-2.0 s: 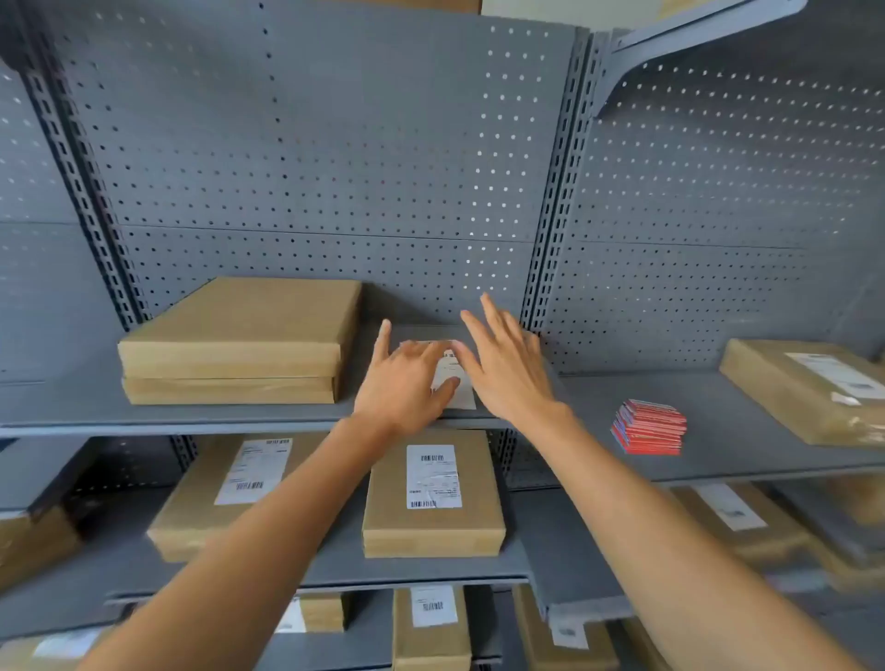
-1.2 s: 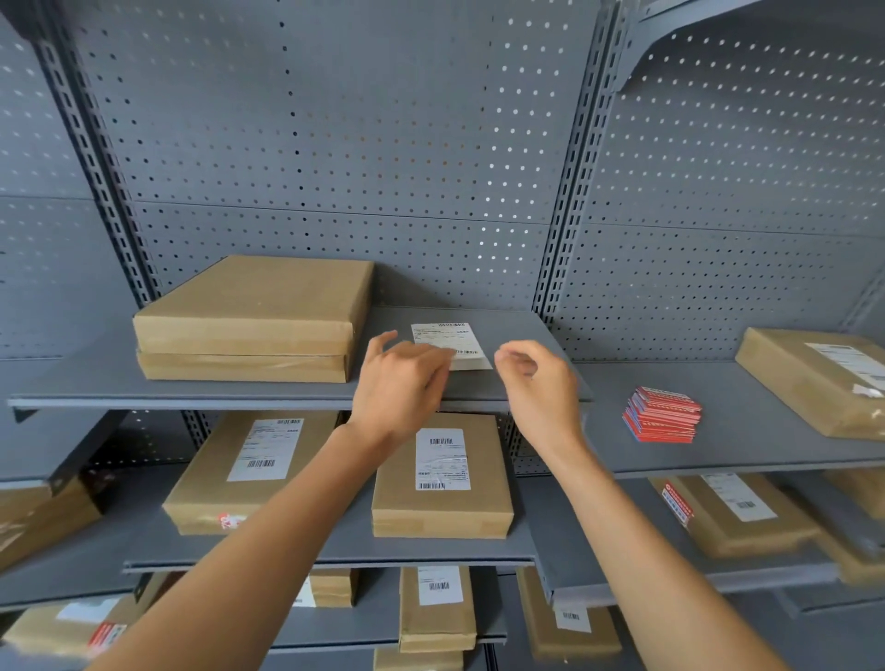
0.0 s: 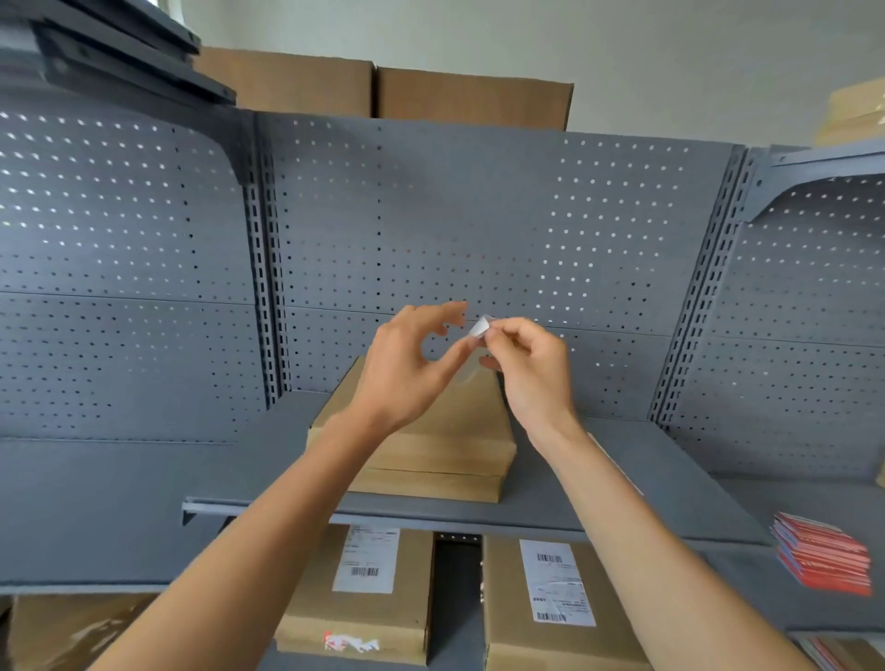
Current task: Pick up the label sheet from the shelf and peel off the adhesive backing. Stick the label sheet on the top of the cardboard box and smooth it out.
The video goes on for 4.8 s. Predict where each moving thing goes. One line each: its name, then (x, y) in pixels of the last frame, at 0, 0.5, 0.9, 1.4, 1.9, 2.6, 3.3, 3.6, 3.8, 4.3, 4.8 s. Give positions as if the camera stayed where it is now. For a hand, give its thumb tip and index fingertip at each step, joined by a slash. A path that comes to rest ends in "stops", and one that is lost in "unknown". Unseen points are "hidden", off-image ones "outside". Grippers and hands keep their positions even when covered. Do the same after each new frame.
white printed shipping label: (474, 339) (409, 308) (403, 301) (404, 291) (440, 288) (401, 329) (371, 336) (370, 335) (334, 313) (156, 290) (203, 303)
white label backing paper: hidden hidden hidden hidden hidden (446, 312) (509, 304) (522, 317) (459, 307) (237, 318) (189, 400)
left hand: (476, 335)/(468, 306) (420, 318)/(428, 322) (418, 310)/(421, 322) (430, 317)/(434, 326) (410, 336)/(408, 343) (356, 349)/(350, 365) (344, 331)/(338, 340) (335, 314)/(336, 318) (292, 288)/(295, 295) (85, 264)/(93, 270) (171, 280)/(176, 289)
right hand: (492, 335)/(479, 334) (441, 330)/(430, 330) (446, 332)/(435, 332) (458, 331)/(448, 328) (464, 324)/(454, 328) (504, 300)/(504, 311) (564, 299)/(557, 312) (558, 293)/(552, 301) (504, 284)/(496, 290) (325, 302)/(319, 309) (301, 396)/(286, 393)

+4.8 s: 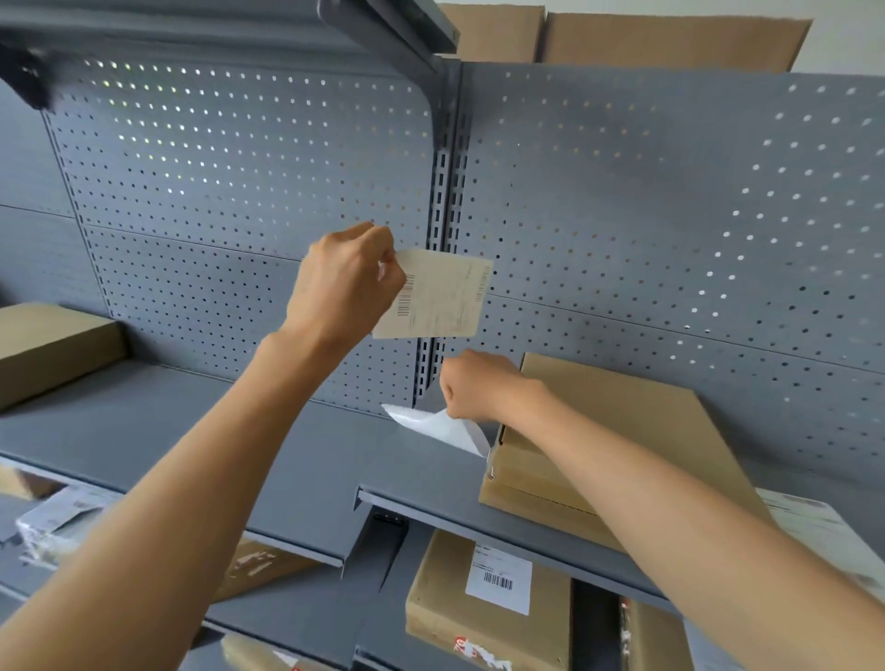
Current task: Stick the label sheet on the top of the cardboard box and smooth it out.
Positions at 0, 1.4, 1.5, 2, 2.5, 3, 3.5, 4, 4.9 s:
white printed shipping label: (430, 295) (646, 276) (671, 282) (715, 337) (639, 366) (607, 412) (601, 414) (595, 415) (592, 416)
white label backing paper: (440, 427) (413, 433) stops
left hand: (379, 258)/(381, 268) (623, 354)/(610, 338) (592, 289)/(590, 288) (649, 316)/(648, 343) (585, 343)/(585, 364) (565, 377)/(563, 397) (562, 379)/(561, 399) (553, 383)/(545, 382) (577, 391)/(559, 393)
right hand: (476, 395)/(466, 392) (657, 264)/(639, 271) (692, 264)/(670, 275) (743, 324)/(713, 327) (671, 360)/(675, 378) (640, 394)/(653, 415) (620, 403)/(621, 398) (615, 395)/(612, 380) (609, 393)/(610, 384)

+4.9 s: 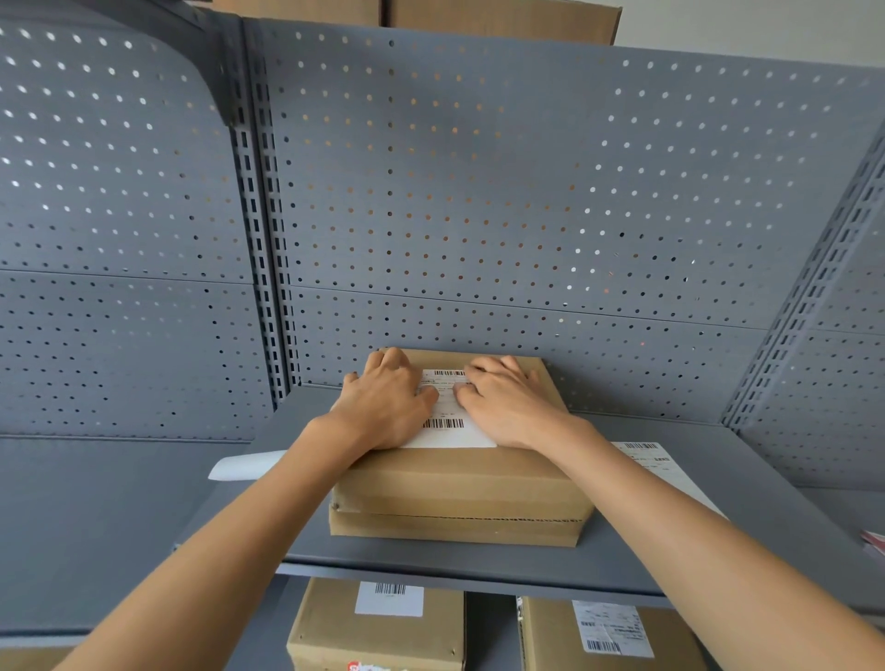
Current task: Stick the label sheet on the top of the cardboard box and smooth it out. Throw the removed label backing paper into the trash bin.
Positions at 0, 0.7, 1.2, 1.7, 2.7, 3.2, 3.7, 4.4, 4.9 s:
left hand: (427, 384)/(415, 387) (425, 388)/(400, 395) (430, 403)/(406, 392) (419, 407)/(402, 401) (407, 415)/(388, 438) (415, 420)/(395, 409) (418, 364)/(397, 368) (396, 362)/(397, 365) (280, 399)/(285, 398)
right hand: (460, 380)/(466, 368) (454, 387)/(481, 381) (460, 402)/(492, 384) (460, 409)/(492, 375) (478, 420)/(492, 385) (476, 426)/(489, 388) (455, 355)/(488, 379) (477, 360)/(489, 375) (304, 399)/(311, 398)

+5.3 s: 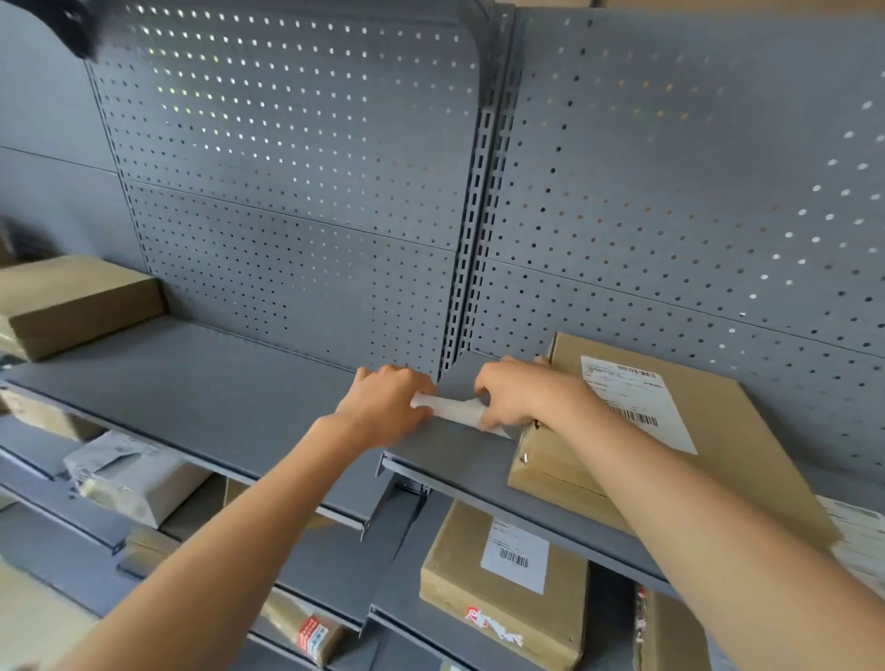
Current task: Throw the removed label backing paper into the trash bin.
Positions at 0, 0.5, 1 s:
white label backing paper: (456, 411) (369, 361) (2, 598)
left hand: (426, 403)/(434, 397) (343, 360)/(344, 353) outside
right hand: (478, 425)/(486, 405) (417, 347)/(412, 335) (83, 551)/(93, 534)

